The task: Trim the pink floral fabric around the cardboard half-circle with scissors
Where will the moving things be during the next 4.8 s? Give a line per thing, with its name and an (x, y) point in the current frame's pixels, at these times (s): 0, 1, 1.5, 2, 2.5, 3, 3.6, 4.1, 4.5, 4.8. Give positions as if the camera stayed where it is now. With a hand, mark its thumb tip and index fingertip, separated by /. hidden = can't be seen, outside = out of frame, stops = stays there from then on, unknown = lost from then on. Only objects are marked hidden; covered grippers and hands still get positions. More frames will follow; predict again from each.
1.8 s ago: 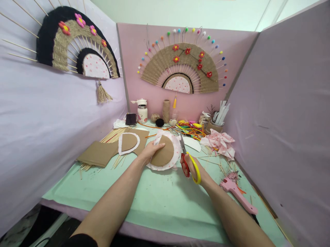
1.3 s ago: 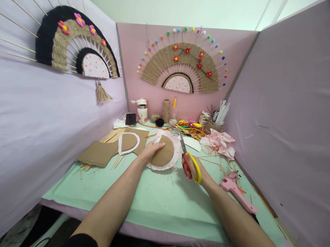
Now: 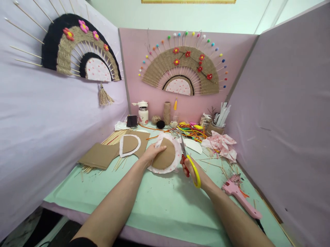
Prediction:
left hand: (167, 146)/(166, 146) (167, 147)/(166, 146) (166, 147)/(165, 146) (166, 147)/(166, 146) (167, 147)/(167, 146) (167, 147)/(167, 146) (165, 144)/(165, 143) (158, 145)/(162, 142) (159, 149)/(165, 146) (159, 151)/(166, 148)

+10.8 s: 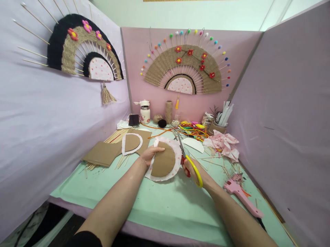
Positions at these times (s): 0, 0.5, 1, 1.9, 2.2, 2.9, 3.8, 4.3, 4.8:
left hand: (165, 150)/(168, 149) (164, 149)/(167, 148) (164, 149)/(167, 147) (163, 147)/(169, 139) (162, 146)/(167, 142) (162, 148)/(166, 146) stops

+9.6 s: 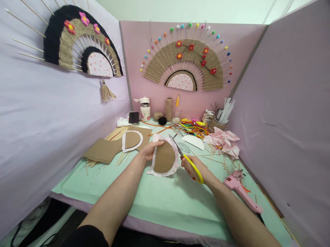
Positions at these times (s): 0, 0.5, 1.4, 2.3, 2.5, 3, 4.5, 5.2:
scissors with red and yellow handles: (185, 158) (185, 159) (194, 153) (192, 154) stops
cardboard half-circle with pink floral fabric: (164, 156) (164, 155) (170, 146) (169, 136) (170, 139) (167, 137) (164, 134) (161, 132)
left hand: (164, 142)/(167, 143) (164, 141)/(166, 143) (166, 146)/(171, 144) (159, 137)/(164, 131) (164, 139)/(170, 136) (168, 140)/(168, 134) (162, 138)/(167, 134) (159, 136)/(163, 131)
right hand: (178, 159)/(183, 167) (184, 159)/(183, 169) (203, 143)/(187, 158) (199, 145)/(185, 159) (197, 147)/(183, 160) (194, 147)/(182, 160) (191, 146)/(183, 160) (188, 148)/(186, 163)

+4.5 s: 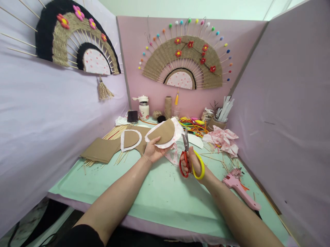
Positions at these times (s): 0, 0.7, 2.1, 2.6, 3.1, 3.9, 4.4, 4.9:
right hand: (190, 145)/(182, 159) (187, 147)/(185, 162) (193, 144)/(184, 161) (192, 144)/(185, 160) (192, 143)/(186, 160) (195, 143)/(185, 159) (197, 143)/(183, 158) unknown

